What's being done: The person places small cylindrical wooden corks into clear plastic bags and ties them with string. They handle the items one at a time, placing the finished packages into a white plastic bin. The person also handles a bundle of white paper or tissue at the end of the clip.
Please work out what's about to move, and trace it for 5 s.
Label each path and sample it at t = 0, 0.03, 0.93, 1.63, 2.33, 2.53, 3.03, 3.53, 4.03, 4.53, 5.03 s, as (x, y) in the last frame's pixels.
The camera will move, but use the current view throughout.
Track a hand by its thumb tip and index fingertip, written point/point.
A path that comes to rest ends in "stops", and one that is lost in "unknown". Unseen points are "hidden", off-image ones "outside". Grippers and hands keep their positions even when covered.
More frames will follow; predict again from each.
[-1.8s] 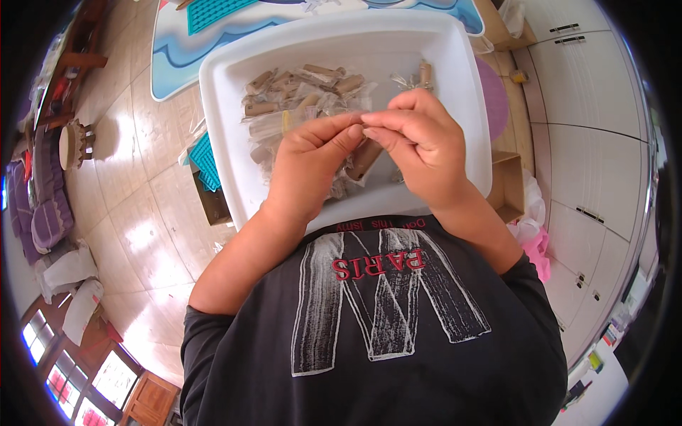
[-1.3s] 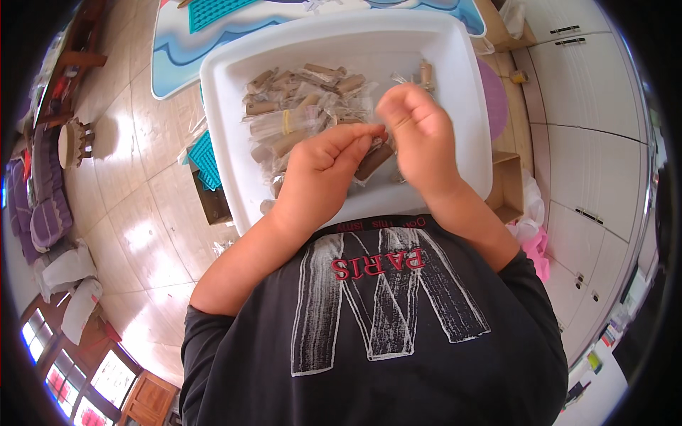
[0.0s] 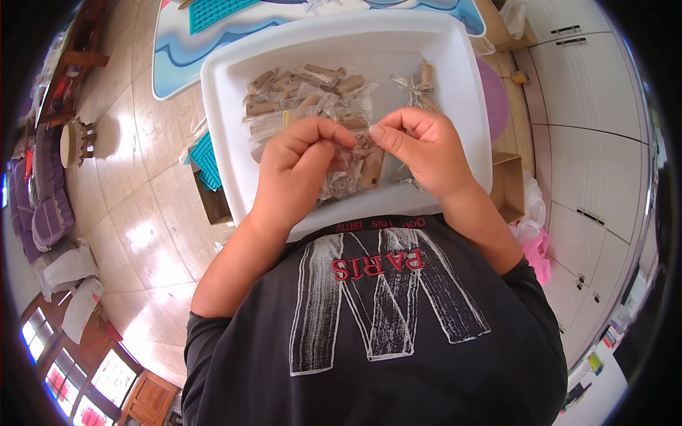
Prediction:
wooden cork with string: hidden hidden hidden (396, 142) (370, 140) (370, 143) (363, 124) (375, 141) (385, 128) (377, 128) (375, 137)
bundle of clear bags with yellow rubber band: (285, 120) (285, 120) (285, 120) (285, 120) (285, 120) (285, 120) (285, 120) (285, 120) (285, 120) (305, 130) (304, 113)
left hand: (337, 140)/(346, 137) (340, 143)/(347, 136) (394, 149)/(398, 143) (377, 152)/(379, 131) (350, 161)/(353, 132) (350, 161)/(353, 134) (331, 118)/(345, 131) (347, 127)/(359, 141) (251, 123)/(244, 102) (276, 119)/(264, 117) (264, 125)/(264, 112)
right hand: (380, 129)/(375, 132) (377, 129)/(373, 134) (480, 98)/(463, 91) (403, 150)/(404, 128) (429, 94)/(414, 92) (430, 94)/(420, 92) (395, 147)/(388, 123) (390, 149)/(387, 135) (401, 136)/(401, 124) (393, 138)/(393, 129) (393, 144)/(395, 135)

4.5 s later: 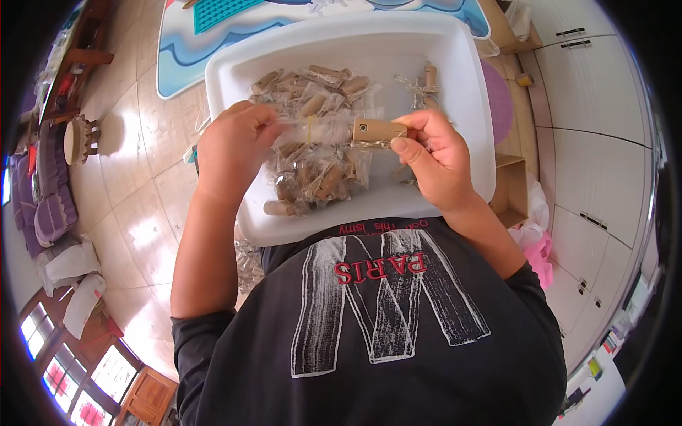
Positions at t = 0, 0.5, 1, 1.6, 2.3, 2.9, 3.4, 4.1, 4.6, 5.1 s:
wooden cork with string: (379, 130) (378, 139) (389, 118) (375, 116) (359, 133) (351, 141) (354, 139) (366, 159) (373, 170) (362, 162)
small clear plastic bag: hidden hidden (270, 121) (252, 115) (329, 138) (343, 164) (351, 133) (372, 157) (374, 166) (366, 156)
bundle of clear bags with yellow rubber band: (308, 131) (307, 114) (300, 111) (292, 91) stops
left hand: (279, 120)/(267, 118) (268, 125)/(267, 113) (253, 119)/(247, 113) (243, 129)/(236, 131) (319, 150)/(314, 145) (345, 158)/(350, 149) (346, 128)/(359, 124) (360, 126)/(369, 122) (374, 140)/(379, 136) (346, 127)/(350, 122)
right hand: (395, 140)/(396, 131) (395, 146)/(398, 137) (405, 131)/(406, 117) (389, 131)/(394, 111) (378, 140)/(377, 125) (381, 141)/(379, 126) (380, 132)/(378, 122) (396, 134)/(392, 121) (382, 114)/(385, 115) (391, 123)/(391, 126)

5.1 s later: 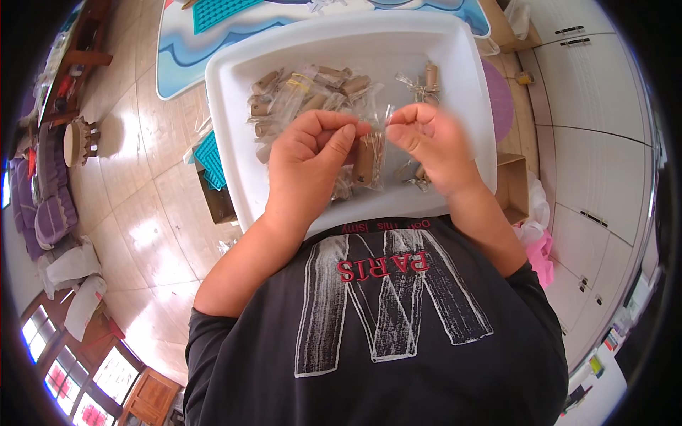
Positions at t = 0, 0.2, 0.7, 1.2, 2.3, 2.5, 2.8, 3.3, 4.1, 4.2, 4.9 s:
wooden cork with string: (364, 162) (365, 158) (369, 160) (347, 169) hidden hidden hidden hidden hidden hidden hidden
small clear plastic bag: (369, 155) (367, 155) (371, 156) (353, 166) hidden hidden hidden hidden hidden hidden hidden
wooden cork with string: hidden hidden hidden hidden hidden (423, 123) (419, 129) (407, 130) (411, 122) (412, 120) (389, 128)
bundle of clear bags with yellow rubber band: (293, 91) (293, 91) (293, 91) (293, 91) (293, 91) (293, 91) (293, 91) (293, 91) (293, 91) (293, 91) (324, 100)
left hand: (349, 126)/(353, 121) (349, 128)/(349, 127) (343, 129)/(351, 126) (325, 143)/(330, 127) (417, 145)/(417, 140) (402, 127)/(409, 126) (410, 127)/(412, 107) (404, 141)/(406, 124) (307, 98)/(295, 89) (280, 101)/(264, 95) (286, 100)/(286, 83)
right hand: (393, 122)/(393, 125) (382, 135)/(382, 135) (396, 127)/(393, 133) (401, 114)/(398, 124) (434, 133)/(428, 127) (424, 138)/(416, 132) (438, 118)/(429, 117) (457, 99)/(454, 95) (423, 128)/(418, 110) (430, 123)/(422, 106) (414, 123)/(411, 117)

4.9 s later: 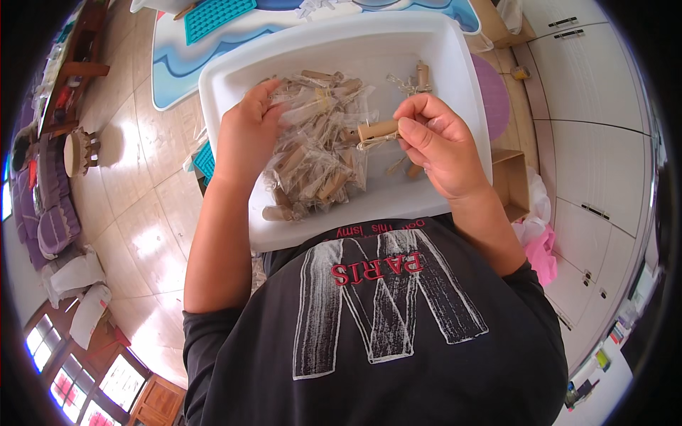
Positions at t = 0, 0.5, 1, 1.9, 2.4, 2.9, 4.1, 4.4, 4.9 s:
wooden cork with string: (379, 130) (376, 132) (386, 111) (373, 143) (368, 134) (353, 140) (356, 147) (369, 158) (348, 147)
small clear plastic bag: hidden (277, 113) (300, 127) (356, 162) (350, 147) (351, 140) (359, 147) (370, 158) (355, 144)
left hand: (279, 107)/(278, 89) (251, 119)/(250, 111) (275, 128)/(273, 138) (356, 160)/(353, 148) (358, 148)/(360, 134) (358, 144)/(358, 127) (352, 122)/(362, 114) (363, 128)/(372, 118) (336, 121)/(345, 112)
right hand: (404, 124)/(401, 118) (401, 127)/(395, 117) (404, 123)/(398, 100) (389, 146)/(375, 124) (382, 134)/(381, 118) (378, 138)/(374, 129) (389, 126)/(387, 116) (373, 116)/(376, 109) (447, 70)/(432, 80)

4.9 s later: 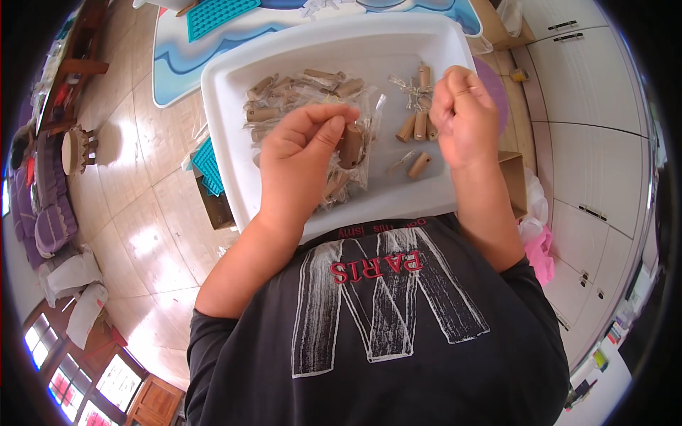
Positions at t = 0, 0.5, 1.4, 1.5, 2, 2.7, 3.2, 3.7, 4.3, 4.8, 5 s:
wooden cork with string: (351, 147) (363, 154) (374, 156) (344, 160) (386, 175) stops
small clear plastic bag: (357, 144) (366, 145) (377, 151) (345, 159) (387, 174) stops
wooden cork with string: hidden hidden hidden hidden hidden hidden hidden hidden hidden (416, 123) (440, 136)
bundle of clear bags with yellow rubber band: (332, 111) (332, 111) (332, 111) (332, 111) (353, 92) outside hidden hidden hidden hidden hidden
left hand: (340, 121)/(348, 111) (338, 119)/(344, 118) (282, 101)/(286, 71) (295, 98)/(308, 74) (321, 106)/(319, 97) (290, 112)/(288, 106) (286, 110)/(284, 106) (288, 105)/(284, 90) (400, 94)/(398, 87) (420, 99)/(414, 91) (431, 108)/(430, 97)
right hand: (449, 72)/(435, 82) (386, 119)/(382, 119) (389, 128)/(388, 136) (366, 144)/(359, 140) (354, 114)/(386, 97) outside (531, 91)/(524, 98) (438, 146)/(433, 154) (431, 155)/(431, 157) (471, 107)/(473, 89) (459, 99)/(452, 89)

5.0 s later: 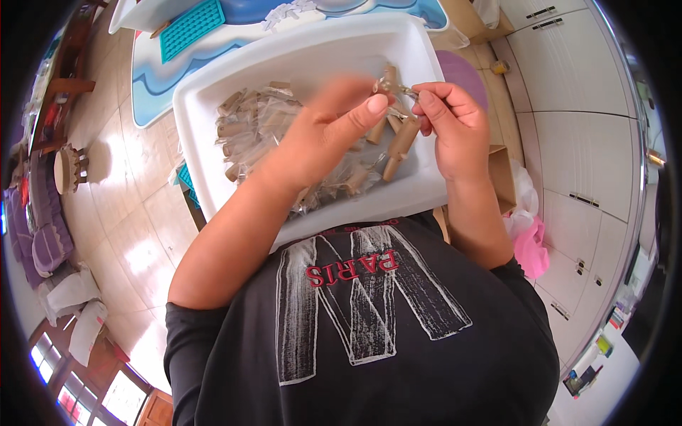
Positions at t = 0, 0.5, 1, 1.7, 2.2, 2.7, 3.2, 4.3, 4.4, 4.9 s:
wooden cork with string: (404, 137) (389, 128) (366, 136) (362, 142) (359, 131) (370, 132) (378, 117) (349, 118) (349, 120) (338, 141)
small clear plastic bag: hidden hidden hidden hidden hidden hidden (274, 122) (317, 132) (324, 132) (331, 164)
left hand: (388, 110)/(390, 98) (378, 135)/(387, 127) (360, 143)/(358, 128) (351, 144)/(353, 130) (341, 130)/(341, 126) (303, 109)/(291, 107) (268, 114)/(262, 107) (299, 128)/(290, 126) (308, 134)/(301, 125) (330, 151)/(335, 143)
right hand: (422, 97)/(415, 87) (435, 100)/(422, 94) (384, 152)/(375, 123) (381, 147)/(374, 132) (385, 145)/(378, 113) (380, 144)/(380, 123) (386, 130)/(387, 111) (362, 134)/(367, 109) (362, 135)/(364, 111) (355, 150)/(347, 115)

